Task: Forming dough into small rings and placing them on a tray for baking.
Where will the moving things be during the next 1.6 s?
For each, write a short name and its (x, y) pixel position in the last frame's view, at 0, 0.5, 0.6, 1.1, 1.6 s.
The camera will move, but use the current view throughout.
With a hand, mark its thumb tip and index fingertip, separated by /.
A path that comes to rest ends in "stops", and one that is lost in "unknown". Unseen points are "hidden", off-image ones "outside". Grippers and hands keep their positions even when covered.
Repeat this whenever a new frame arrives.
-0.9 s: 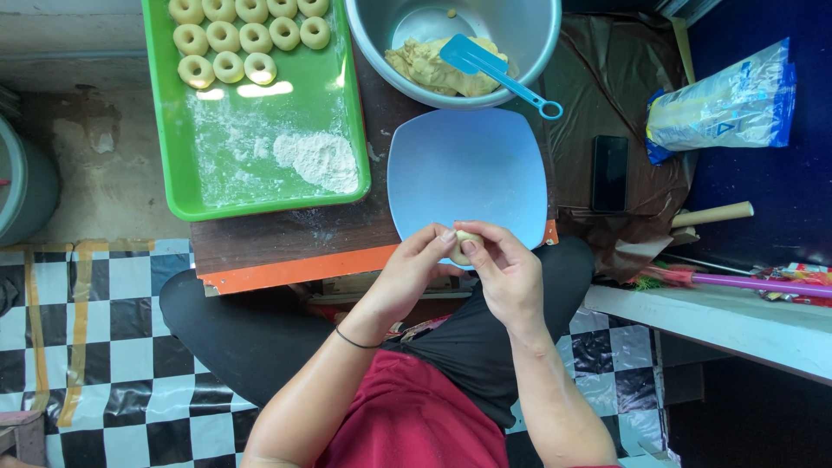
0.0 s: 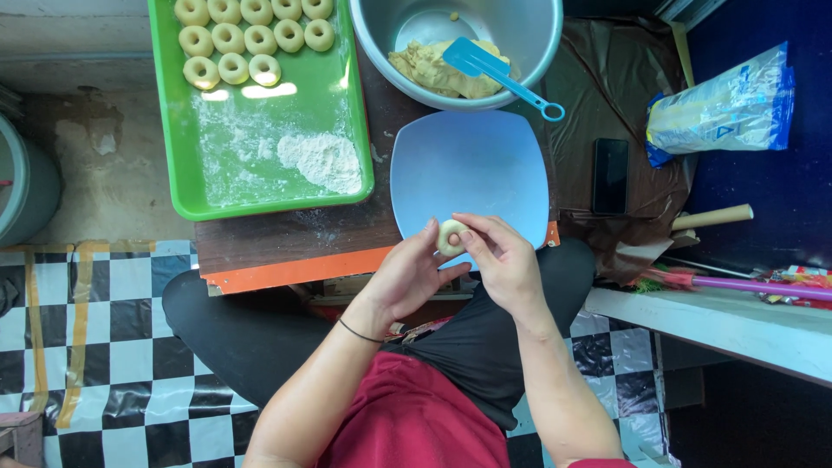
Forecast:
small dough ring: (452, 238) (447, 233) (458, 218) (463, 195) (473, 168)
left hand: (432, 221)/(449, 239) (425, 216)/(446, 228) (417, 214)/(442, 217) (378, 224)/(383, 216) (368, 226)/(379, 221)
right hand: (462, 233)/(456, 217) (460, 227)/(452, 209) (471, 212)/(463, 196) (447, 215)/(446, 188) (465, 191)/(456, 180)

